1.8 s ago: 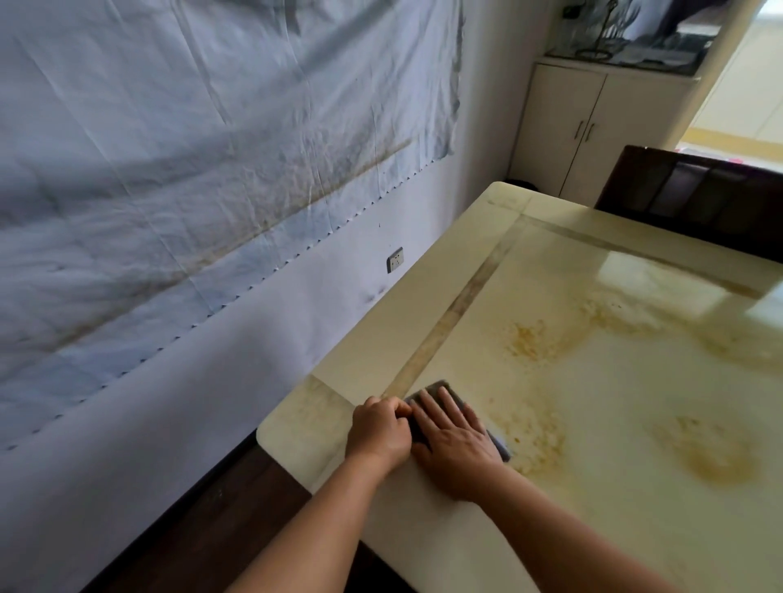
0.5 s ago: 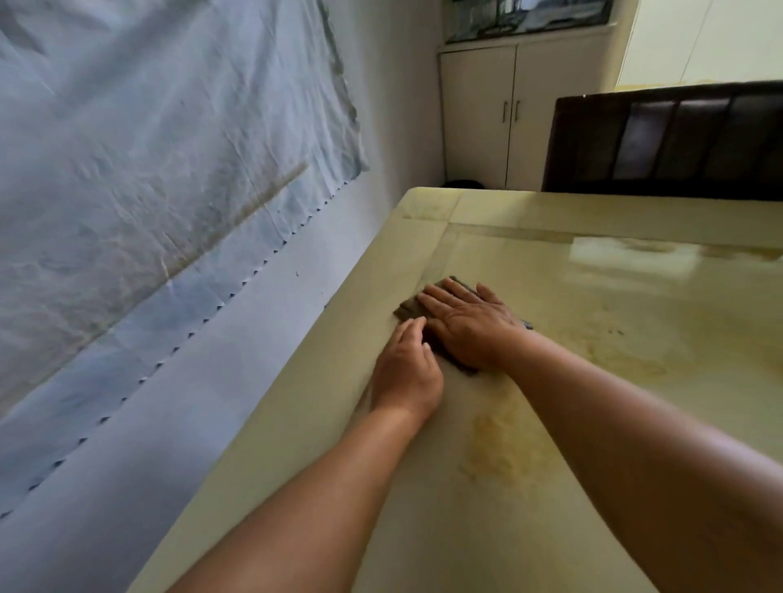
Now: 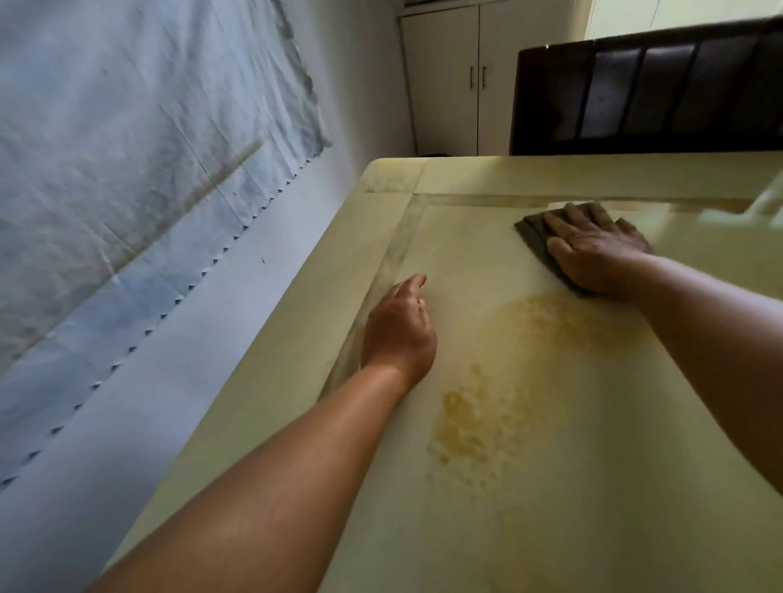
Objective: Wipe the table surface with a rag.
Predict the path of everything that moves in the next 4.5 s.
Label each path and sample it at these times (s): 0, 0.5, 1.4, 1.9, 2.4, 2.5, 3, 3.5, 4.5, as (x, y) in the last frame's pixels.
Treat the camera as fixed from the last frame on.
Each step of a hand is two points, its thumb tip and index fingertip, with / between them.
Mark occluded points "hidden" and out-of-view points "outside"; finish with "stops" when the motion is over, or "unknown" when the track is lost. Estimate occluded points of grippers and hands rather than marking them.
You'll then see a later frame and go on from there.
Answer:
dark gray folded rag: (573, 247) (471, 434) outside outside (619, 532) (629, 467) (642, 286) (641, 213) outside
left hand: (417, 298)/(418, 270) (406, 431)/(414, 371) outside outside (576, 541)/(531, 457) (593, 471)/(548, 403) (645, 293)/(609, 256) (648, 242)/(625, 216) (697, 491)/(640, 418)
right hand: (550, 237)/(546, 211) (408, 454)/(385, 387) outside outside (565, 543)/(514, 461) (581, 476)/(531, 408) (614, 291)/(582, 248) (630, 198)/(612, 176) outside/(751, 436)

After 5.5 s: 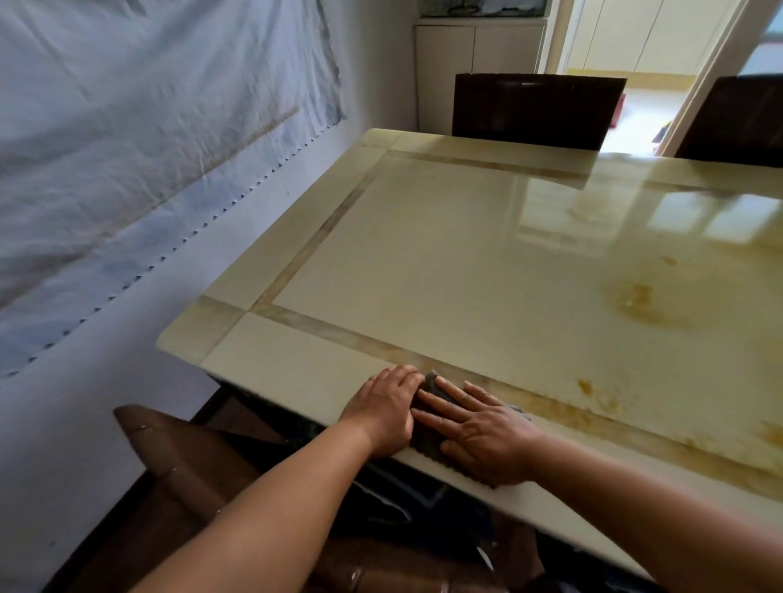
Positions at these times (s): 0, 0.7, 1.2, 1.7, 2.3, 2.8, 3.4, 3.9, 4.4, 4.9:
dark gray folded rag: (459, 428) (553, 359) (584, 255) (600, 198) (650, 226) (641, 254) (638, 363) (636, 415) (618, 394) (513, 443)
left hand: (410, 405)/(423, 367) (504, 342)/(510, 314) (545, 244)/(546, 222) (600, 204)/(596, 187) (600, 210)/(604, 195) (581, 261)/(583, 243) (567, 341)/(559, 334) (550, 377)/(565, 360) (501, 356)/(523, 342) (460, 364)/(471, 361)
right hand: (434, 443)/(405, 402) (539, 356)/(506, 327) (563, 248)/(547, 227) (591, 191)/(587, 175) (636, 218)/(632, 197) (623, 246)/(613, 223) (624, 364)/(592, 327) (614, 405)/(583, 375) (590, 380)/(578, 343) (484, 451)/(453, 413)

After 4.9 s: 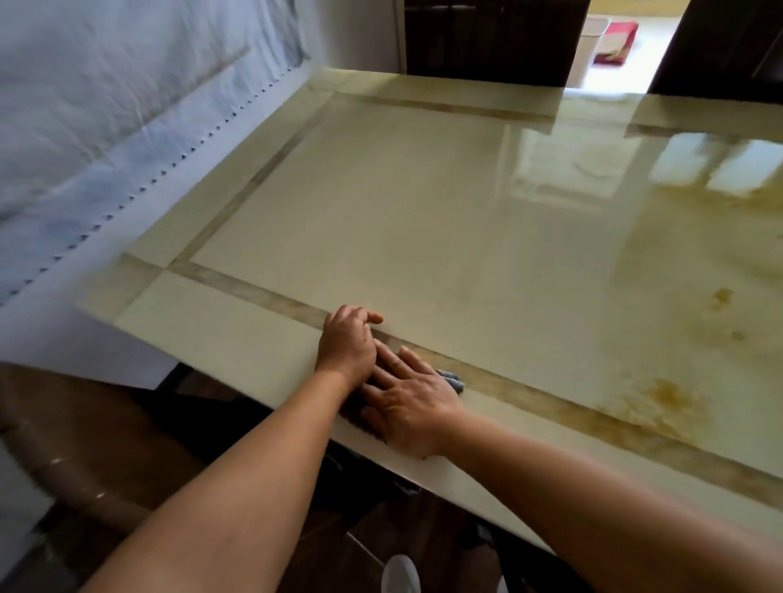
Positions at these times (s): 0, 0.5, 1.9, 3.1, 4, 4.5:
dark gray folded rag: (394, 396) (422, 429) (540, 189) (533, 452) (669, 391) (662, 386)
left hand: (358, 319)/(375, 316) (383, 329)/(393, 324) (444, 220)/(442, 217) (492, 376)/(506, 382) (612, 374)/(609, 342) (607, 374)/(595, 346)
right hand: (360, 403)/(338, 367) (402, 445)/(363, 417) (521, 175)/(531, 156) (513, 449)/(481, 410) (639, 390)/(588, 341) (632, 386)/(585, 338)

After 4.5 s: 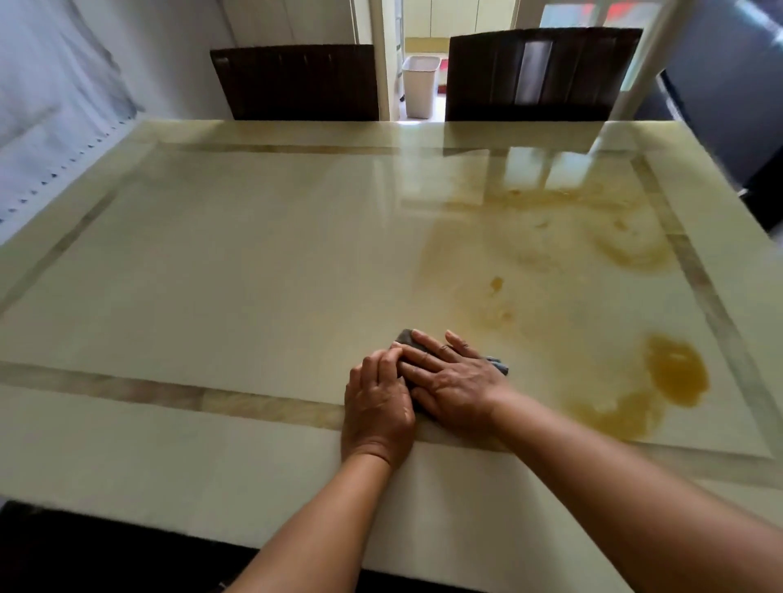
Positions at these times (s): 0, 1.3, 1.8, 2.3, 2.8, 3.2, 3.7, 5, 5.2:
dark gray folded rag: (440, 377) (456, 398) (445, 330) (454, 275) (467, 187) (501, 152) (546, 163) (539, 373) (519, 342)
left hand: (398, 377)/(398, 352) (404, 380)/(392, 352) (402, 317)/(396, 303) (420, 281)/(407, 264) (463, 196)/(448, 184) (479, 177)/(475, 164) (475, 179)/(471, 160) (429, 378)/(427, 376) (430, 363)/(426, 357)
right hand: (409, 384)/(383, 347) (423, 402)/(395, 361) (411, 331)/(392, 301) (425, 276)/(402, 255) (449, 181)/(435, 168) (492, 141)/(486, 130) (533, 155)/(528, 139) (518, 370)/(477, 345) (493, 342)/(469, 310)

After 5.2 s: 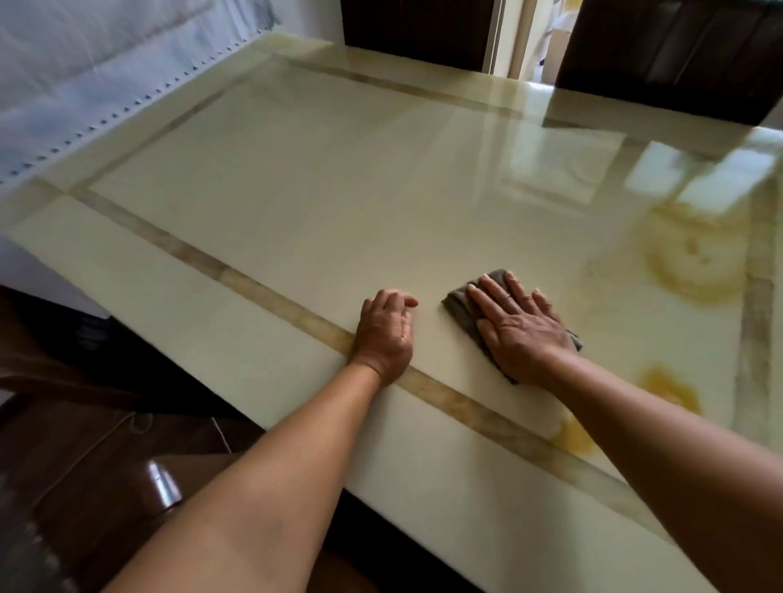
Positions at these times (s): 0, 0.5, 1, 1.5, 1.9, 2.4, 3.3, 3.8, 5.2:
dark gray folded rag: (504, 324) (434, 462) (429, 271) (399, 353) (507, 486) (615, 402) (652, 179) (755, 159) (702, 541)
left hand: (405, 310)/(410, 307) (334, 339)/(350, 322) (343, 328)/(351, 320) (363, 327)/(357, 314) (471, 390)/(467, 378) (544, 368)/(530, 366) (655, 185)/(646, 169) (647, 185)/(654, 167) (632, 484)/(606, 460)
right hand: (476, 315)/(468, 279) (415, 465)/(387, 432) (405, 262)/(397, 238) (357, 374)/(342, 329) (488, 487)/(465, 447) (579, 401)/(544, 352) (639, 165)/(633, 144) (743, 143)/(750, 129) (657, 533)/(611, 447)

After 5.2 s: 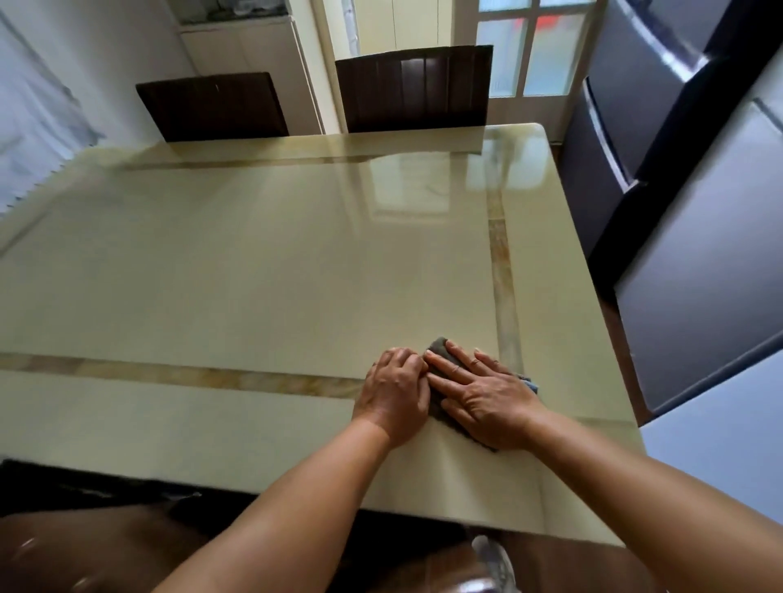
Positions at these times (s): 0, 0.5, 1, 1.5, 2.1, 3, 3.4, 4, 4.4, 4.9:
dark gray folded rag: (475, 391) (466, 451) (510, 406) (515, 251) (504, 157) (514, 261) (472, 389) (484, 246) (454, 195) (394, 267)
left hand: (424, 375)/(421, 372) (414, 414)/(409, 418) (434, 366)/(429, 379) (487, 252)/(477, 238) (487, 176)/(483, 163) (462, 239)/(469, 227) (418, 339)/(431, 327) (401, 269)/(410, 259) (399, 231)/(400, 227) (382, 248)/(382, 257)
right hand: (442, 398)/(415, 360) (432, 454)/(413, 418) (493, 412)/(465, 390) (492, 248)/(470, 232) (489, 148)/(484, 136) (492, 251)/(491, 223) (438, 411)/(441, 383) (466, 234)/(468, 211) (436, 182)/(448, 166) (382, 293)/(359, 243)

